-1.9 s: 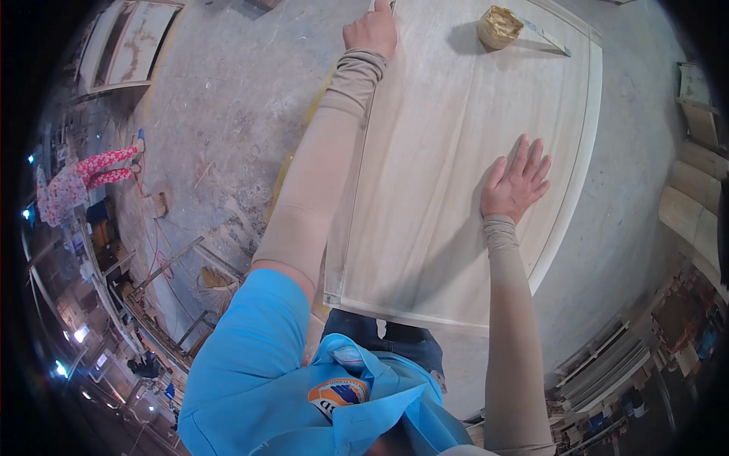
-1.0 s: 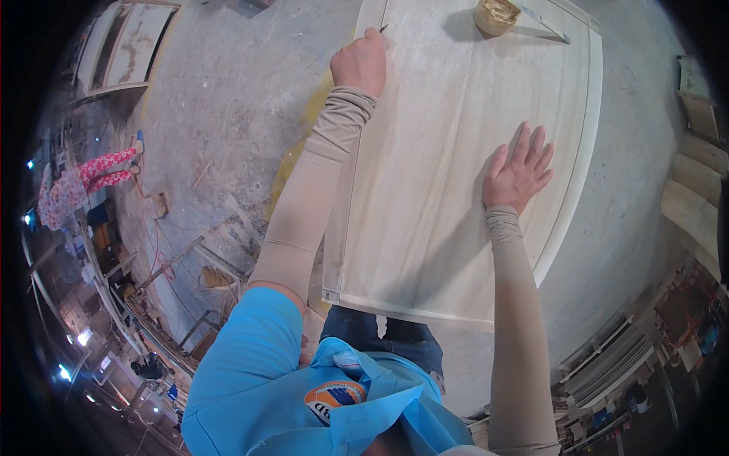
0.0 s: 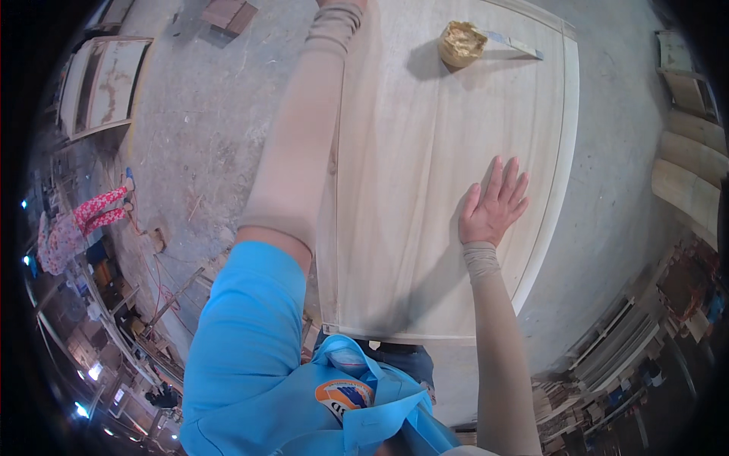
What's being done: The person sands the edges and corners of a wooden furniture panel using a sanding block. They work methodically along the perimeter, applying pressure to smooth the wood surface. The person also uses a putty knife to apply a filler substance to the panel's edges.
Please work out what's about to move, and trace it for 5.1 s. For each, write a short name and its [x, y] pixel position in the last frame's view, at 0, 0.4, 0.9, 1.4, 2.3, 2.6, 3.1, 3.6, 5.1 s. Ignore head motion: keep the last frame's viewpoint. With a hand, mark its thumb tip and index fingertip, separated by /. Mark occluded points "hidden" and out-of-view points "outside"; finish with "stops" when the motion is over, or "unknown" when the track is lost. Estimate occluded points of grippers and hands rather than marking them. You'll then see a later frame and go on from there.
dark red folded sandpaper: [352, 27] [353, 13] [348, 65] [344, 129] [339, 222] [339, 244] [339, 277] [337, 294] [338, 311]
left hand: outside [348, 28]/[344, 28] outside [339, 154]/[338, 152] [338, 229]/[334, 228] [337, 129]/[334, 128] [340, 284]/[337, 287] [339, 299]/[335, 301] [340, 315]/[336, 318]

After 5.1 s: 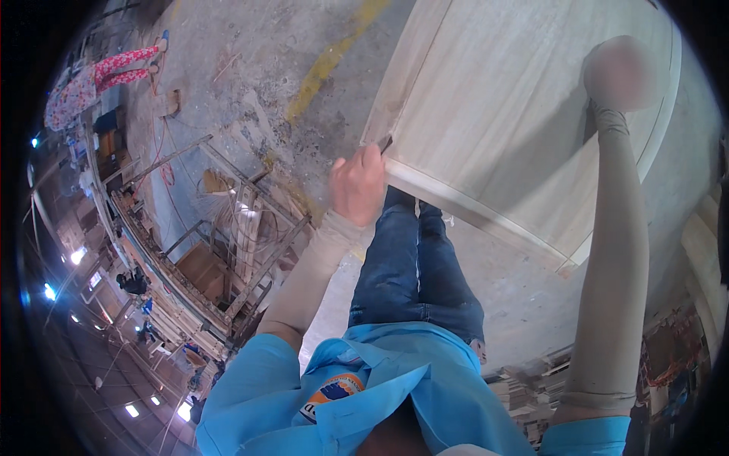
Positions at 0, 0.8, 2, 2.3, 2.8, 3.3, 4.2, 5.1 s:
dark red folded sandpaper: [385, 144] [399, 108] [403, 101] [383, 148] [359, 205] [313, 187] [379, 158] [455, 8]
left hand: [384, 152]/[377, 154] [396, 130]/[385, 129] [395, 126]/[387, 125] [383, 162]/[375, 160] [352, 211]/[346, 213] [315, 193]/[306, 197] [379, 168]/[367, 173] [442, 27]/[443, 26]

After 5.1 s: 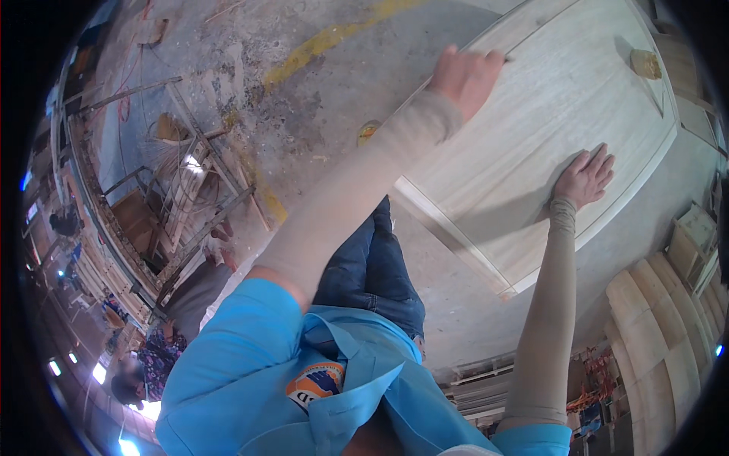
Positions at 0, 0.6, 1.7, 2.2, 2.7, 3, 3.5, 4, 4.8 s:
dark red folded sandpaper: [506, 60] [415, 131] hidden [504, 47] [330, 193] [377, 184] [353, 114] [309, 80] [338, 74]
left hand: [486, 70]/[487, 69] [406, 143]/[403, 142] [550, 9]/[544, 4] [488, 56]/[483, 55] [327, 203]/[320, 203] [367, 187]/[365, 182] [349, 125]/[353, 116] [299, 85]/[302, 76] [323, 78]/[332, 72]
right hand: [585, 150]/[606, 145] [583, 153]/[605, 148] [577, 156]/[601, 149] [581, 151]/[605, 146] [582, 150]/[604, 144] [583, 146]/[607, 142] [537, 171]/[569, 160] [322, 160]/[357, 132] [378, 216]/[415, 242]

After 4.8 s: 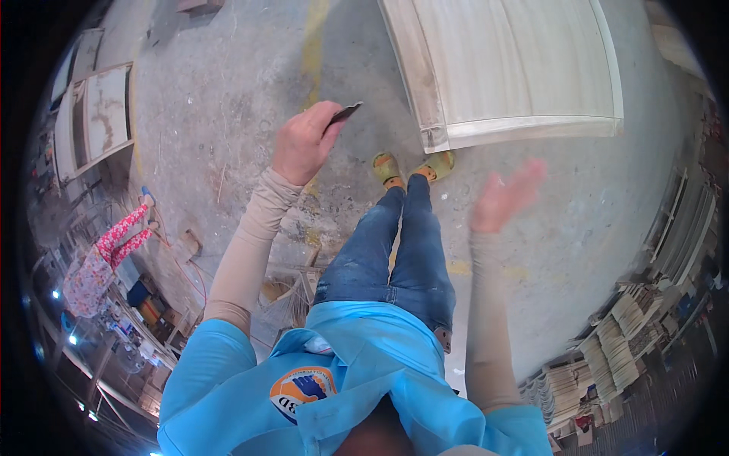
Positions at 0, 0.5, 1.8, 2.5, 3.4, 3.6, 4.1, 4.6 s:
dark red folded sandpaper: [345, 113] [426, 123] [357, 142] [430, 130] [434, 132] [395, 128] [362, 94] [426, 125]
left hand: [340, 126]/[339, 115] [420, 131]/[416, 123] [347, 148]/[350, 144] [419, 133]/[415, 128] [416, 133]/[417, 132] [381, 135]/[376, 134] [359, 106]/[351, 98] [413, 131]/[405, 126]
right hand: [485, 174]/[527, 162] [566, 139]/[592, 144] [577, 119]/[597, 140] [578, 119]/[598, 141] [575, 119]/[595, 141] [579, 119]/[599, 139] [370, 199]/[375, 167] [551, 117]/[570, 142]

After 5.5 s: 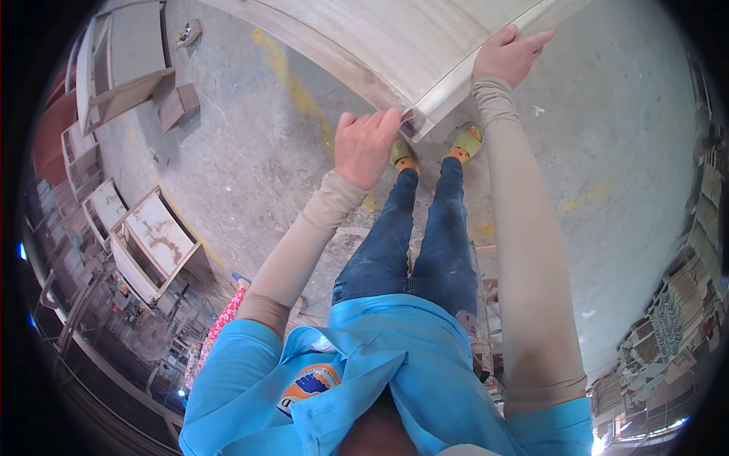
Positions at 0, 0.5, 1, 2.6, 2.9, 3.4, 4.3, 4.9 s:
dark red folded sandpaper: [407, 116] [415, 106] [422, 98] [372, 144] [389, 129] [410, 116] [314, 184] [242, 197]
left hand: [395, 126]/[395, 124] [407, 116]/[401, 115] [410, 112]/[404, 113] [371, 150]/[365, 152] [383, 136]/[376, 140] [402, 120]/[396, 123] [318, 189]/[312, 187] [247, 201]/[240, 200]
right hand: [511, 25]/[552, 37] [508, 26]/[552, 38] [507, 26]/[552, 37] [509, 27]/[553, 39] [509, 26]/[552, 39] [510, 26]/[552, 37] [467, 44]/[495, 15] [359, 92]/[335, 47]

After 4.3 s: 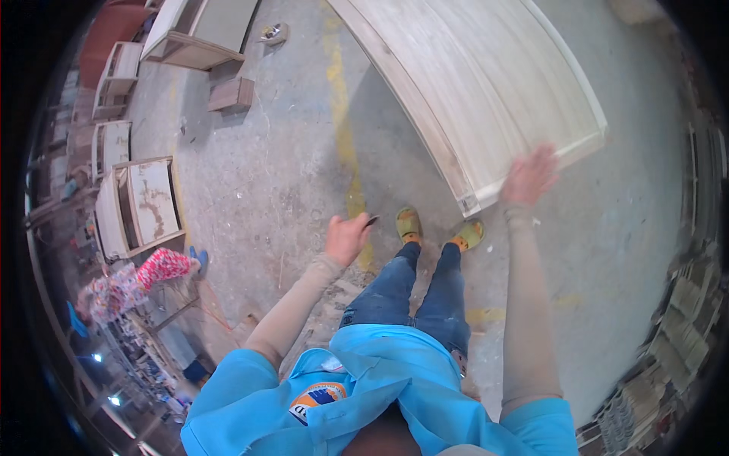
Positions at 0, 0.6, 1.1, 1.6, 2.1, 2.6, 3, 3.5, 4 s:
dark red folded sandpaper: [371, 221] [302, 204] [382, 60] [411, 33] stops
left hand: [371, 227]/[368, 223] [304, 209]/[297, 206] [385, 67]/[380, 57] outside/[327, 2] outside outside outside outside outside
right hand: [517, 161]/[541, 147] [438, 168]/[442, 131] [443, 102]/[456, 70] outside [399, 2]/outside outside outside outside outside

